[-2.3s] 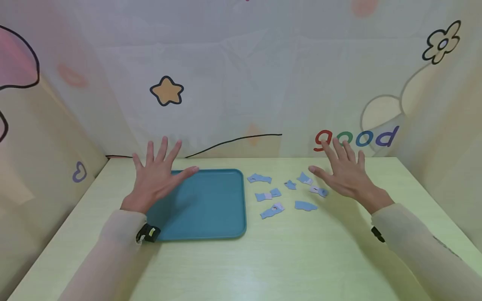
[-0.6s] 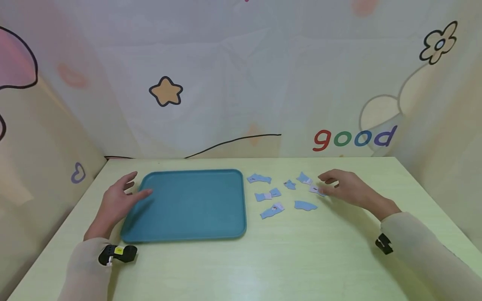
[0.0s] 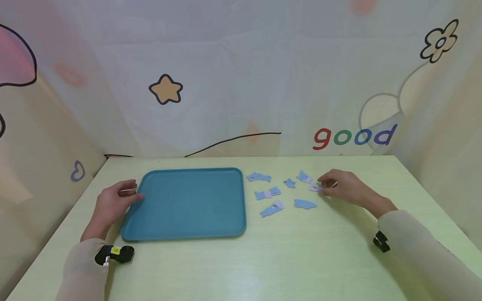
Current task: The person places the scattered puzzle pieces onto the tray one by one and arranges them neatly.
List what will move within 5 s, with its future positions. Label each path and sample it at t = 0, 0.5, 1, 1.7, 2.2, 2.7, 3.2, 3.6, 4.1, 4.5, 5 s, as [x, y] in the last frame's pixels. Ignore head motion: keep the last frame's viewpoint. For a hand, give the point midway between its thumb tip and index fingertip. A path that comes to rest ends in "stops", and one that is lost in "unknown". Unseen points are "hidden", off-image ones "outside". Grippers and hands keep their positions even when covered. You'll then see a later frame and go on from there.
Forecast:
short blue and pink puzzle piece: [317, 189] [316, 189] [316, 189] [290, 181] [248, 181] [214, 190] [197, 183] [184, 180] [174, 179] [168, 182] [164, 178]
right hand: [315, 185] [315, 187] [315, 187] [290, 181] [252, 182] [221, 189] [205, 182] [194, 180] [183, 178] [180, 180] [176, 176]

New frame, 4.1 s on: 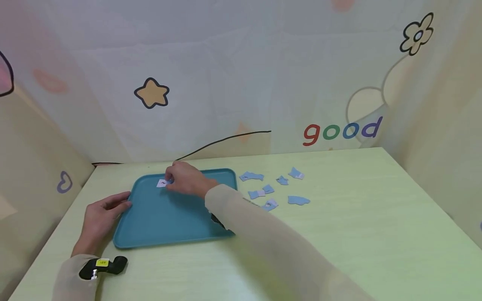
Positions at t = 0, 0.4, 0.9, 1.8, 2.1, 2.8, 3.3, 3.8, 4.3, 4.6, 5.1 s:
short blue and pink puzzle piece: [165, 183] [160, 186] [156, 182] stops
right hand: [175, 182] [171, 184] [168, 180] [167, 177] [176, 173] [213, 167] [250, 170] [260, 175] stops

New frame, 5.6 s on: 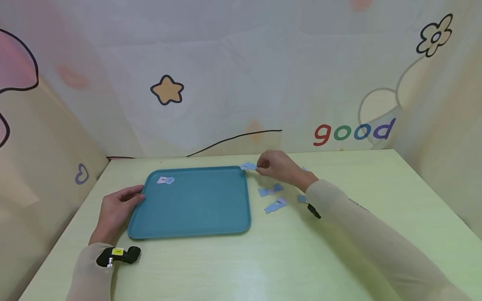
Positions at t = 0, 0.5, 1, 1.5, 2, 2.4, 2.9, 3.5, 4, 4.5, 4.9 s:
jagged arched blue puzzle piece: [250, 166] [222, 169] [202, 173] [192, 174] [191, 178] stops
right hand: [259, 169] [233, 170] [215, 173] [205, 173] [204, 175] [203, 177] [214, 175] [244, 167] [271, 167] [297, 165] [303, 173]

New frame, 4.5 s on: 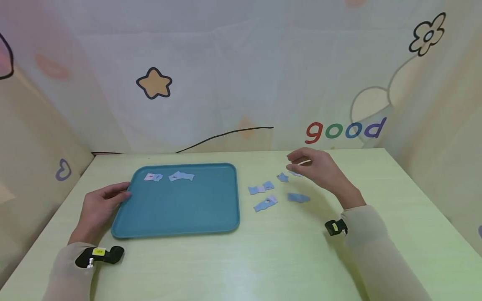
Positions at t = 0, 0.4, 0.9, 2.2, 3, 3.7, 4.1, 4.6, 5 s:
plain blue tapered puzzle piece: [298, 197] [298, 197] [298, 197] [296, 197] [294, 191] [272, 175] [255, 167] [232, 167] [216, 169]
right hand: [287, 163] [294, 172] [293, 188] [295, 195] [295, 191] [274, 175] [257, 169] [236, 168] [222, 169]

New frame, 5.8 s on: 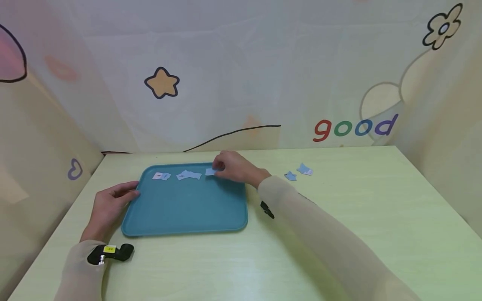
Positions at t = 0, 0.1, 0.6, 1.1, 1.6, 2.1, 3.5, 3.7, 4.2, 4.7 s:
right hand: [218, 170] [219, 171] [220, 171] [218, 171] [221, 169] [240, 168] [274, 189] [276, 193] [279, 196] [278, 198]

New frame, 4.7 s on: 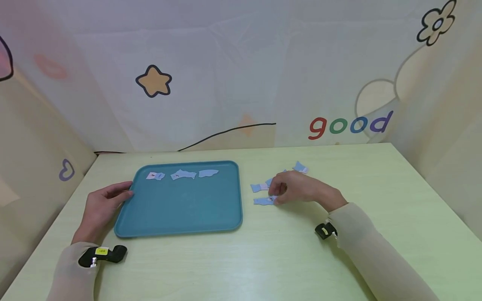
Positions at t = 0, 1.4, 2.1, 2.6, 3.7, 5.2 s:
long blue puzzle piece with pink tip: [265, 201] [261, 188] [240, 173] [213, 173] [153, 180] [149, 187]
right hand: [274, 197] [269, 188] [249, 174] [222, 174] [169, 179] [166, 181]

